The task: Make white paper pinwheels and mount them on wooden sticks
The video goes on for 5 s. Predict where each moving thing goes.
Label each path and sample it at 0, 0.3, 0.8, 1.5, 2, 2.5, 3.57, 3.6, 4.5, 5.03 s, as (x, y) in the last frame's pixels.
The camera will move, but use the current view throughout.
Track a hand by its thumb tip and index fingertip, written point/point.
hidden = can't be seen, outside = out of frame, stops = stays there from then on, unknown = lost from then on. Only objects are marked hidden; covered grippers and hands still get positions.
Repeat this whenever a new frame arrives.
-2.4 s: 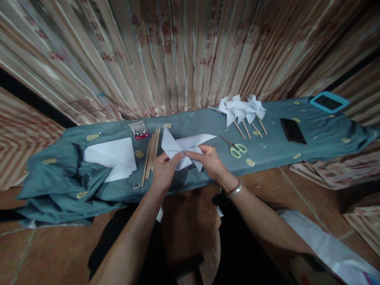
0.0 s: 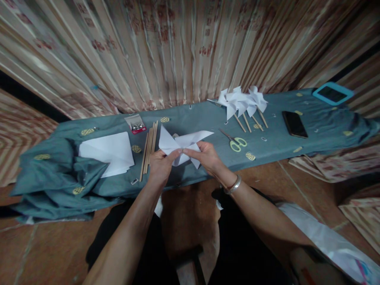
white paper pinwheel: (182, 149) (182, 149) (182, 148) (182, 149) (183, 150) (196, 152) (199, 158) (199, 158) (213, 153) (223, 153)
wooden stick: hidden hidden hidden hidden hidden hidden (150, 143) (150, 143) (185, 147) (191, 154)
left hand: (185, 150)/(180, 148) (185, 150)/(180, 148) (184, 149)/(179, 146) (183, 151)/(179, 148) (185, 154)/(182, 152) (157, 142)/(158, 137) (150, 150)/(152, 148) (149, 150)/(152, 147) (172, 164)/(177, 158) (174, 169)/(182, 163)
right hand: (182, 151)/(185, 150) (182, 151)/(186, 150) (182, 150)/(185, 149) (181, 152)/(182, 147) (183, 154)/(184, 149) (196, 154)/(194, 151) (197, 160)/(196, 158) (197, 160)/(196, 158) (219, 153)/(213, 146) (222, 151)/(219, 143)

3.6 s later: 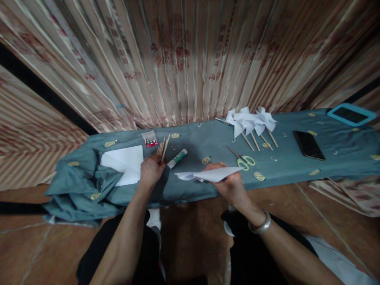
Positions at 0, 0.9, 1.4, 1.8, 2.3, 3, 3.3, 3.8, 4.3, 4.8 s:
white paper pinwheel: (206, 174) (219, 171) (228, 172) (228, 173) (226, 172) (224, 170) (222, 167) (216, 164) (225, 165) (203, 184)
wooden stick: (161, 156) (193, 163) (198, 169) (199, 170) (198, 171) (197, 170) (194, 171) (188, 174) (199, 184) (190, 208)
left hand: (160, 163)/(162, 160) (180, 178)/(185, 172) (182, 183)/(189, 177) (182, 184)/(189, 179) (180, 184)/(188, 180) (178, 181)/(184, 176) (176, 181)/(182, 175) (178, 181)/(183, 178) (189, 195)/(196, 187) (193, 220)/(190, 209)
right hand: (204, 176)/(203, 173) (224, 171)/(219, 164) (228, 170)/(224, 162) (226, 171)/(224, 163) (226, 171)/(223, 164) (224, 170)/(220, 165) (218, 168)/(220, 161) (214, 167)/(214, 159) (229, 169)/(226, 161) (207, 185)/(203, 180)

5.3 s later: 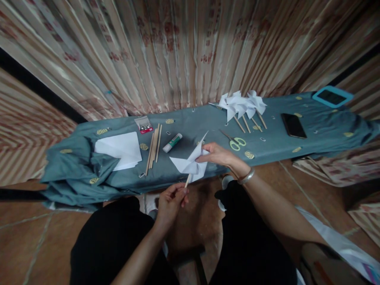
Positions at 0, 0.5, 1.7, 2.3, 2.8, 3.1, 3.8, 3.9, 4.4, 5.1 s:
white paper pinwheel: (193, 162) (186, 162) (187, 161) (187, 161) (186, 161) (185, 161) (187, 158) (188, 157) (186, 145) (191, 140)
wooden stick: (187, 183) (182, 190) (186, 189) (188, 188) (189, 189) (185, 189) (186, 187) (186, 186) (184, 179) (192, 175)
left hand: (189, 188)/(188, 187) (188, 187)/(186, 185) (191, 183)/(192, 187) (191, 184)/(195, 187) (192, 184)/(195, 188) (189, 184)/(192, 187) (190, 183)/(192, 185) (191, 183)/(192, 185) (189, 175)/(191, 178) (196, 170)/(197, 173)
right hand: (197, 161)/(195, 160) (189, 161)/(191, 158) (189, 162)/(192, 159) (189, 162)/(192, 159) (187, 162)/(190, 160) (186, 162)/(189, 160) (205, 153)/(205, 150) (206, 154)/(205, 151) (196, 160)/(196, 155) (199, 157)/(198, 155)

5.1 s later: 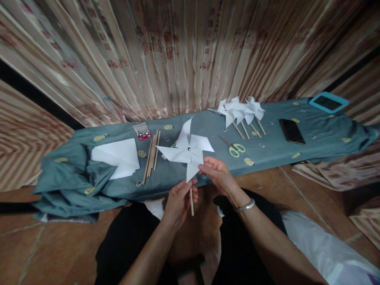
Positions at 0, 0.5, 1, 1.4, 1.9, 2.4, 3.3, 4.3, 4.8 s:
white paper pinwheel: (189, 149) (172, 129) (175, 119) (172, 125) (192, 138) (191, 132) (192, 132) (195, 135) (192, 134)
wooden stick: (191, 185) (182, 167) (181, 153) (178, 156) (189, 168) (190, 161) stops
left hand: (195, 181)/(196, 182) (185, 163)/(188, 162) (181, 154)/(183, 154) (181, 161)/(178, 160) (191, 175)/(187, 172) (194, 169)/(188, 166) (195, 168)/(191, 165) (193, 172)/(189, 169) (192, 169)/(188, 167)
right hand: (198, 167)/(197, 164) (189, 175)/(189, 182) (179, 166)/(182, 173) (178, 169)/(181, 173) (215, 139)/(215, 138) (207, 146)/(208, 150) (196, 154)/(198, 160) (217, 140)/(215, 141) (209, 145)/(208, 145)

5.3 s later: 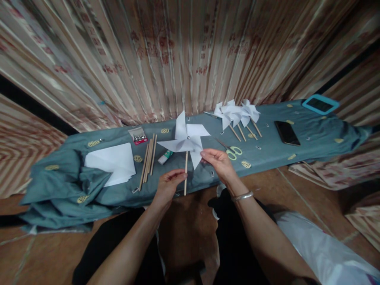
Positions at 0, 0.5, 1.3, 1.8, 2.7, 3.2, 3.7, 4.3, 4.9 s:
right hand: (200, 153)/(199, 154) (192, 158)/(192, 161) (214, 142)/(213, 142) (210, 146)/(210, 149) (201, 153)/(201, 158) (193, 158)/(195, 165) (186, 160)/(189, 168) (215, 141)/(214, 146) (211, 143)/(211, 145)

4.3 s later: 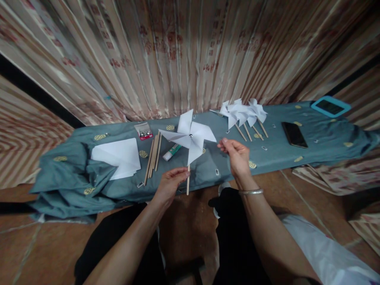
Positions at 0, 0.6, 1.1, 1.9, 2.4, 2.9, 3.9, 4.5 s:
white paper pinwheel: (191, 135) (193, 136) (188, 135) (187, 133) (187, 134) (188, 133) (223, 118) (230, 110)
wooden stick: (189, 168) (189, 168) (188, 165) (188, 163) (188, 165) (188, 166) (222, 148) (237, 130)
left hand: (192, 173)/(189, 170) (193, 174)/(189, 171) (191, 172)/(187, 170) (191, 170)/(187, 168) (192, 171)/(188, 168) (192, 171)/(189, 168) (209, 164)/(208, 161) (208, 163)/(207, 162)
right hand: (222, 139)/(220, 144) (218, 141)/(217, 143) (210, 146)/(211, 151) (194, 156)/(196, 162) (190, 157)/(192, 163) (190, 158)/(192, 164) (219, 143)/(219, 150) (234, 127)/(235, 128)

